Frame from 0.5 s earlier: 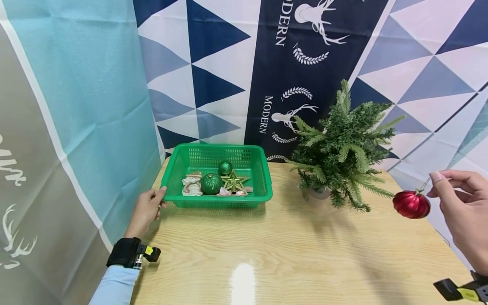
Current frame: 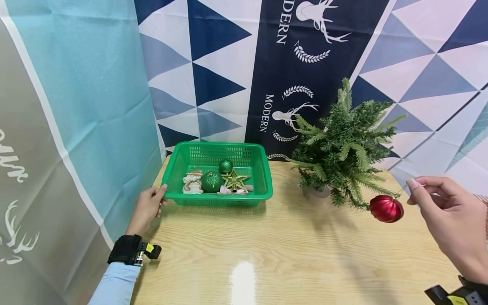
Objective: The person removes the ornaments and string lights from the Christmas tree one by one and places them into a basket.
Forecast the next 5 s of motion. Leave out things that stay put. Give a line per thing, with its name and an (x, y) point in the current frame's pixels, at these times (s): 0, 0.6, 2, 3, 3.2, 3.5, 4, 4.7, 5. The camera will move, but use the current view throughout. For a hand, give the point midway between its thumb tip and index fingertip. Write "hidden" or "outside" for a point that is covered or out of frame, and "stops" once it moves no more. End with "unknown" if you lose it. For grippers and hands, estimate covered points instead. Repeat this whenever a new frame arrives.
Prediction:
red ribbed bauble: (387, 208) (368, 217) (315, 235) (290, 243) (285, 244) (275, 245) (263, 243) (255, 236) (246, 227)
right hand: (420, 185) (397, 196) (340, 219) (309, 225) (303, 227) (293, 227) (278, 226) (266, 218) (260, 214)

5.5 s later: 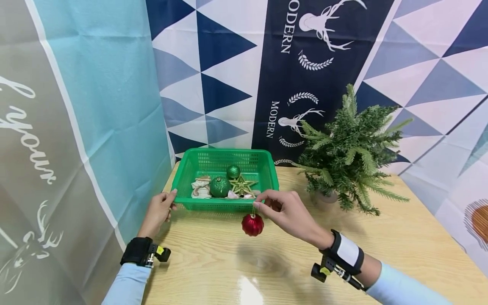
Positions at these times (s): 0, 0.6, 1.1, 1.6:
red ribbed bauble: (252, 225) (251, 205) (254, 191) hidden
right hand: (264, 206) (262, 187) (265, 172) unknown

